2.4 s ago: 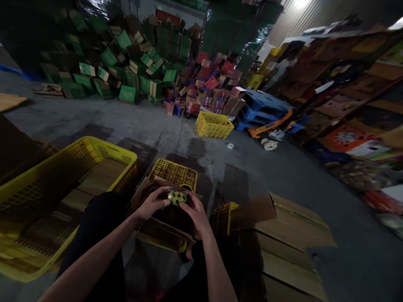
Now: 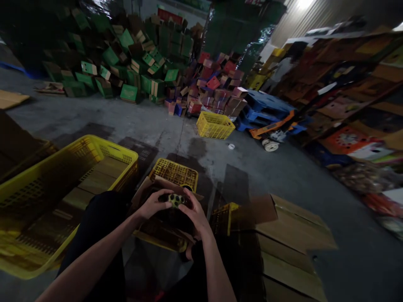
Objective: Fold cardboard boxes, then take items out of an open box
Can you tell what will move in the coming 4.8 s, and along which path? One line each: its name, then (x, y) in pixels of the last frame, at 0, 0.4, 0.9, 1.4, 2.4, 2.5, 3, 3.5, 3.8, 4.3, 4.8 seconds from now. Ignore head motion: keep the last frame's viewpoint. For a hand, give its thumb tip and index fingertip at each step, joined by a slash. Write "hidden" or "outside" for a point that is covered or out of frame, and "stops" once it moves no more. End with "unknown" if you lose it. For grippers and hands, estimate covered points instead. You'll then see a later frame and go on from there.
left hand: (172, 203)/(174, 193) (173, 205)/(174, 188) (173, 207)/(174, 192) (173, 204)/(176, 190) (170, 204)/(172, 183) (171, 202)/(171, 184) (173, 207)/(175, 189) (174, 209)/(177, 195) (170, 207)/(174, 191) (171, 197)/(173, 191) (168, 195)/(169, 190)
right hand: (181, 205)/(185, 188) (181, 209)/(185, 190) (179, 207)/(181, 191) (177, 214)/(178, 197) (175, 214)/(181, 191) (175, 215)/(181, 190) (176, 210)/(177, 195) (181, 204)/(183, 190) (183, 202)/(178, 197) (179, 209)/(180, 196) (182, 212)/(185, 192)

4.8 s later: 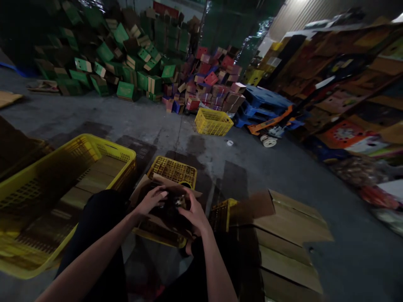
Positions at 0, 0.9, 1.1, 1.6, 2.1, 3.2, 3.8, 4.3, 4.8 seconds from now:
right hand: (180, 209)/(183, 188) (172, 217)/(174, 204) unknown

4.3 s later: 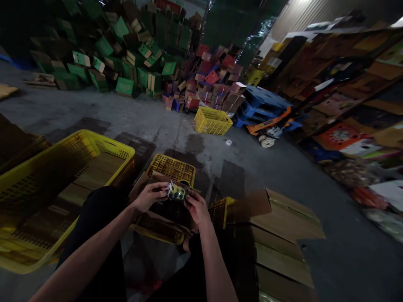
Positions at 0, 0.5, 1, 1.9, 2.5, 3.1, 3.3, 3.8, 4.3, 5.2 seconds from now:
left hand: (166, 193)/(168, 184) (164, 185)/(168, 183) (167, 192)/(168, 185) (167, 192)/(167, 189) (167, 193)/(169, 191) (169, 197)/(171, 187) (169, 199)/(171, 191) (169, 198)/(170, 184) (166, 193)/(167, 184) (153, 197)/(162, 187)
right hand: (187, 196)/(188, 192) (183, 198)/(184, 196) (185, 196)/(184, 193) (186, 194)/(186, 191) (187, 194)/(186, 190) (181, 199)/(182, 188) (181, 199)/(181, 189) (179, 200)/(180, 186) (179, 208)/(178, 210) (168, 203)/(169, 199)

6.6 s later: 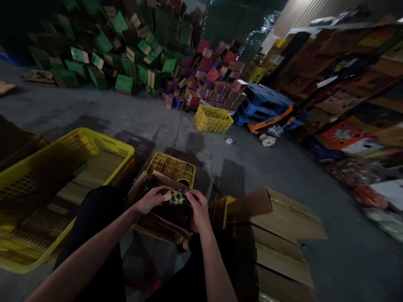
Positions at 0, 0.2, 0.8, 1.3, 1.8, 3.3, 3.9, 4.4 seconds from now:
plastic-wrapped green spotted item: (178, 197) (178, 194) (178, 194) (177, 192) (176, 191) (174, 194) (172, 191) (175, 192)
left hand: (171, 196)/(173, 190) (169, 196)/(169, 192) (170, 196)/(166, 195) (169, 193)/(165, 193) (168, 192)/(165, 190) (167, 197)/(169, 180) stops
right hand: (188, 192)/(187, 193) (191, 191)/(191, 192) (191, 190)/(191, 191) (189, 191)/(189, 192) (189, 192)/(189, 192) (185, 195)/(185, 190) (183, 194)/(181, 184) (177, 199)/(179, 188)

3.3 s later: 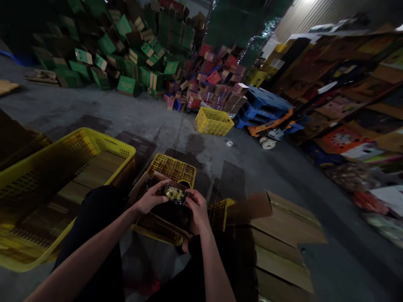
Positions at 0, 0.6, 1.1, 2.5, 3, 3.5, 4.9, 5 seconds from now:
plastic-wrapped green spotted item: hidden hidden hidden (156, 193) (174, 192) (176, 192) (172, 186) (173, 189)
left hand: (168, 198)/(170, 181) (167, 192)/(169, 183) (170, 196)/(172, 184) (150, 192)/(158, 189) (165, 185)/(165, 188) (168, 190)/(169, 183) (170, 193)/(169, 185) (169, 193)/(170, 189)
right hand: (186, 196)/(186, 191) (184, 195)/(182, 185) (178, 200)/(181, 189) (187, 207)/(186, 204) (181, 196)/(182, 188) (185, 194)/(183, 193) (181, 198)/(179, 185) (181, 198)/(179, 186)

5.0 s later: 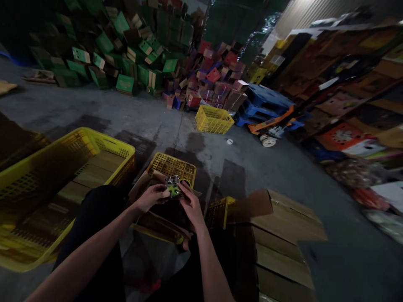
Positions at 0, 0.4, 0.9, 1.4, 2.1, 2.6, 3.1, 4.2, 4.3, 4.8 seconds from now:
plastic-wrapped green spotted item: (173, 188) (177, 186) (176, 186) (171, 200) (174, 196) (173, 194) (172, 194) (174, 189) stops
left hand: (169, 192)/(169, 188) (168, 190)/(168, 194) (173, 199)/(175, 194) (167, 187)/(171, 186) (170, 197)/(174, 186) (168, 189)/(172, 188) (166, 188)/(172, 187) (170, 192)/(172, 185) (169, 192)/(171, 184) (170, 196)/(173, 183)
right hand: (180, 197)/(179, 185) (181, 193)/(181, 185) (174, 199)/(176, 194) (182, 198)/(182, 190) (184, 192)/(181, 190) (181, 194)/(180, 189) (180, 196)/(179, 189) (181, 193)/(183, 184) (183, 191)/(189, 180) (183, 192)/(183, 186)

